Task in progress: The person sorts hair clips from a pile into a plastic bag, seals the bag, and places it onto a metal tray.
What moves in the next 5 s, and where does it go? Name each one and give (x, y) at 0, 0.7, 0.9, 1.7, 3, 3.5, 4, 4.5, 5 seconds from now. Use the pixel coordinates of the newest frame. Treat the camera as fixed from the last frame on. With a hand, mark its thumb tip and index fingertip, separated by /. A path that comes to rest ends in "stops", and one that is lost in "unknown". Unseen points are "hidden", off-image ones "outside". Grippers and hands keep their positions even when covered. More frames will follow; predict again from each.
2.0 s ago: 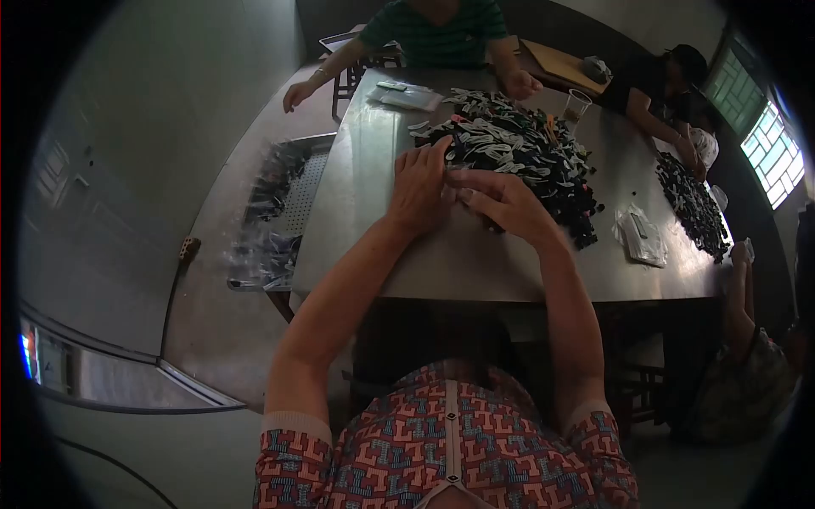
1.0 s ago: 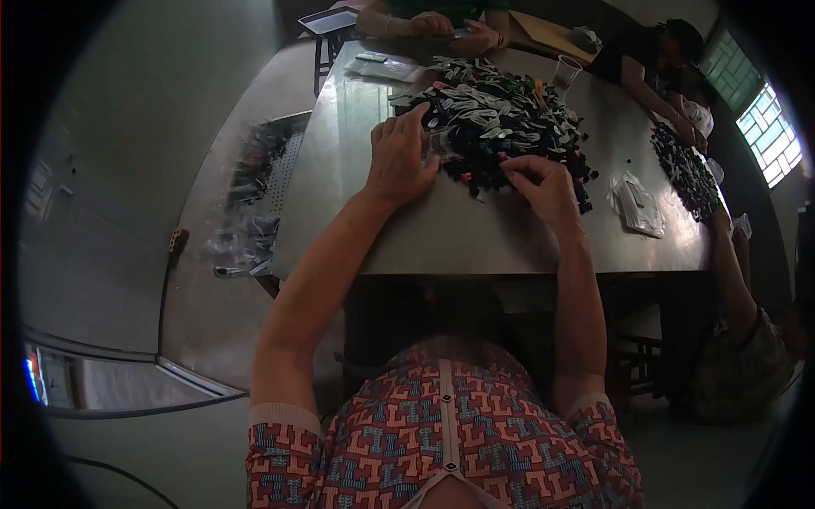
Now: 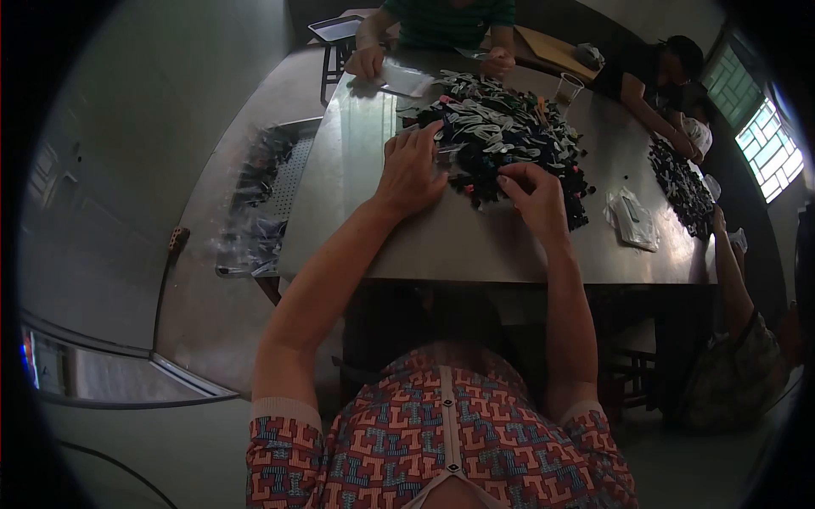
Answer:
right hand: (502, 180)/(502, 172) (458, 172)/(455, 170) (450, 164)/(449, 166) (466, 164)/(466, 159) (465, 156)/(461, 157) (450, 148)/(448, 151) (500, 149)/(500, 141) (506, 148)/(504, 143) (490, 158)/(498, 152)

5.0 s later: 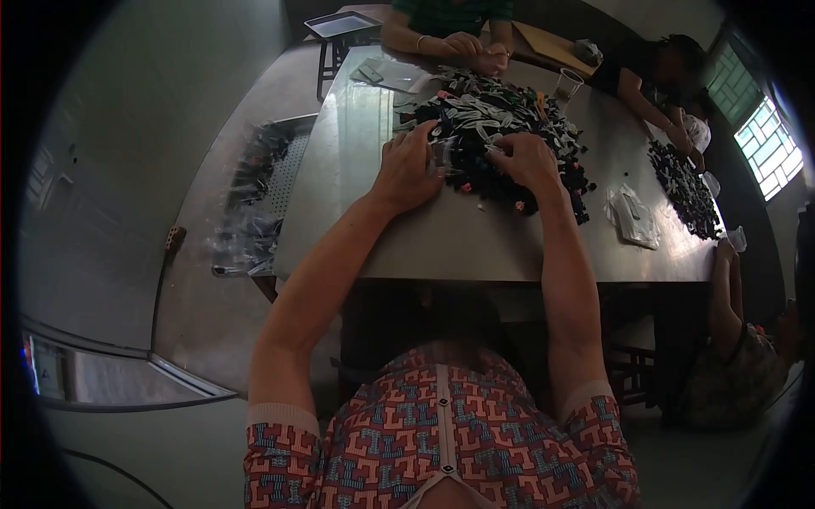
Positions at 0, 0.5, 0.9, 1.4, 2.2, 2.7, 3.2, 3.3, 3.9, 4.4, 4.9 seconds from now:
clear plastic bag with hair clips: (441, 157) (440, 155) (442, 154) (439, 153) (437, 154) (431, 143) (427, 181) (437, 179) (440, 136) (242, 171) (265, 237)
white snap hair clip: (494, 149) (512, 137) (456, 156) (439, 161) (437, 158) hidden hidden hidden hidden hidden hidden
left hand: (436, 171)/(434, 123) (439, 171)/(434, 123) (437, 170)/(432, 122) (435, 167)/(428, 121) (439, 171)/(430, 120) (438, 160)/(428, 114) (434, 165)/(459, 149) (440, 167)/(460, 148) (429, 140)/(426, 135) (224, 154)/(226, 154) (265, 211)/(264, 213)
right hand: (490, 155)/(498, 148) (507, 138)/(508, 137) (468, 152)/(465, 154) (462, 152)/(454, 149) (452, 146)/(453, 144) (469, 124)/(460, 121) (441, 146)/(430, 142) (442, 142)/(435, 139) (451, 137)/(447, 134) (447, 141)/(443, 143) (433, 159)/(434, 162)

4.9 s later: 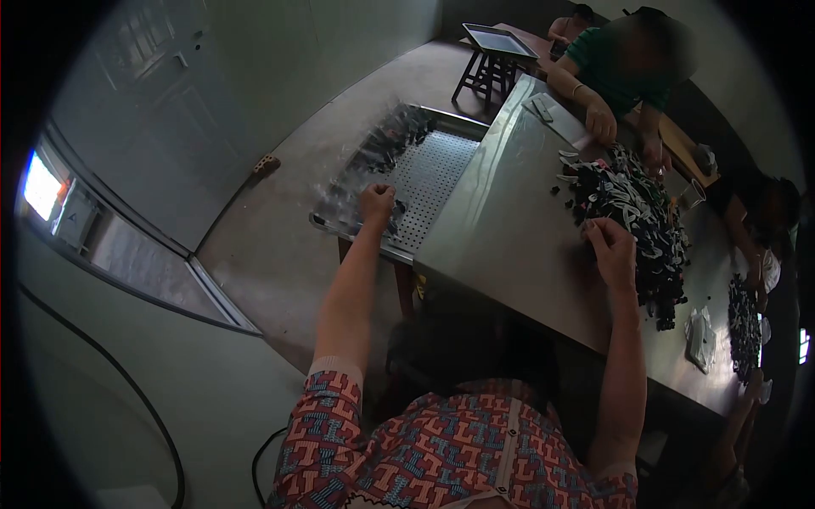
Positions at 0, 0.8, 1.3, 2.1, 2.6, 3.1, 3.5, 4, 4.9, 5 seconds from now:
clear plastic bag with card insert: hidden hidden (699, 332) (699, 332) (704, 338) (709, 340) (707, 338) (712, 336) (615, 202) (611, 194)
left hand: (392, 187)/(389, 188) (504, 145)/(502, 126) (563, 208)/(565, 195) (560, 208)/(563, 200) (561, 209)/(565, 201) (560, 206)/(564, 198) (560, 207)/(564, 200) (581, 213)/(584, 208) (594, 194)/(602, 198) (593, 191)/(599, 197)
right hand: (590, 224)/(587, 226) (631, 229)/(628, 225) (710, 336)/(711, 336) (704, 346)/(704, 347) (709, 347)/(711, 344) (720, 355)/(721, 353) (718, 353)/(718, 349) (715, 333)/(719, 328) (641, 233)/(655, 213) (642, 213)/(650, 197)

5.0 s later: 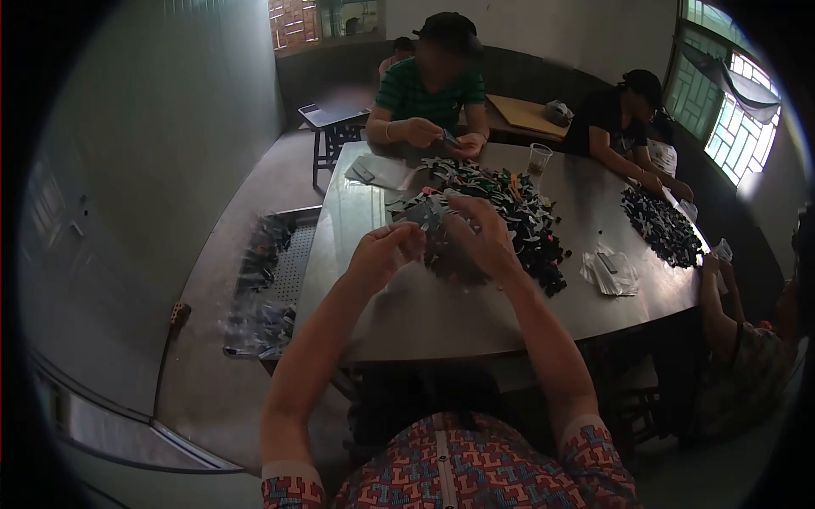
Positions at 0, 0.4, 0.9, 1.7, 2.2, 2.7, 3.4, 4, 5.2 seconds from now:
clear plastic bag with card insert: (429, 218) (419, 227) (420, 227) (399, 240) (413, 240) (417, 232) (419, 250) (414, 249) (433, 262)
left hand: (404, 227)/(414, 228) (399, 233)/(409, 232) (403, 236)/(410, 236) (409, 234)/(403, 221) (422, 236)/(415, 232) (414, 228)/(414, 230) (421, 234)/(422, 234) (417, 229)/(420, 232) (414, 296)/(428, 265)
right hand: (447, 221)/(452, 201) (432, 235)/(431, 229) (438, 234)/(434, 230) (433, 243)/(436, 238) (428, 249)/(432, 242) (433, 243)/(437, 219) (429, 249)/(433, 235) (424, 251)/(429, 240) (426, 284)/(423, 279)

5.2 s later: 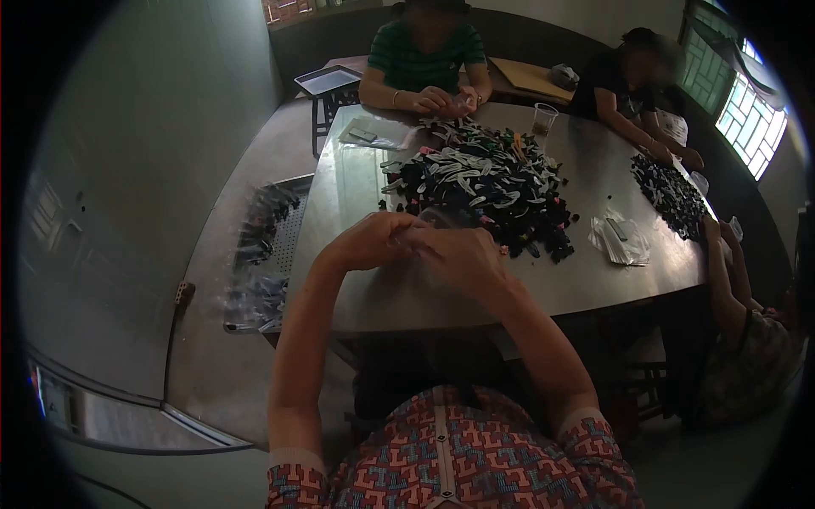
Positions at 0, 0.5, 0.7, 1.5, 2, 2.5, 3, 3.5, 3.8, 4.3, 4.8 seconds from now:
small pink hair clip: hidden hidden hidden hidden hidden (494, 246) (475, 236) (423, 235) hidden hidden hidden
left hand: (409, 261)/(424, 227) (419, 272)/(439, 225) (424, 268)/(441, 228) (418, 242)/(429, 212) (419, 243)/(428, 212) (420, 246)/(430, 214) (423, 248)/(429, 215) (424, 250)/(433, 218) (423, 247)/(422, 234) (422, 249)/(433, 216) (423, 248)/(433, 219)
right hand: (421, 248)/(418, 242) (430, 264)/(418, 262) (431, 264)/(418, 253) (510, 248)/(509, 237) (512, 235)/(512, 227) (501, 245)/(504, 237) (479, 238)/(483, 228) (429, 229)/(432, 221) (458, 223)/(461, 213) (498, 247)/(495, 237) (493, 249)/(491, 238)

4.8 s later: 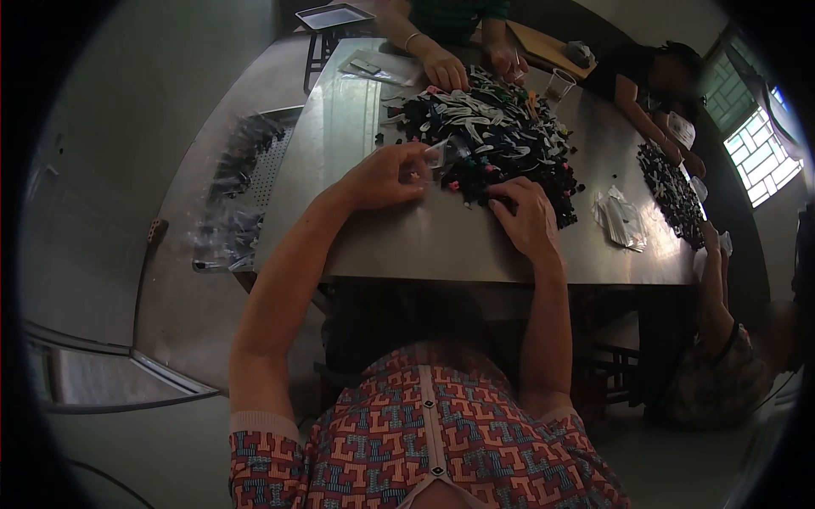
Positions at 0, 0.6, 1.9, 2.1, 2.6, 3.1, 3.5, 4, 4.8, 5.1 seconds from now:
small black claw clip: hidden (498, 193) (467, 171) (442, 158) hidden hidden hidden hidden hidden hidden
right hand: (498, 202)/(497, 191) (507, 193)/(504, 184) (477, 183)/(481, 169) (448, 163)/(450, 152) (491, 164)/(493, 154) (518, 193)/(525, 175) (528, 187)/(532, 180) (534, 172)/(537, 170) (521, 171)/(523, 170) (509, 172)/(514, 170)

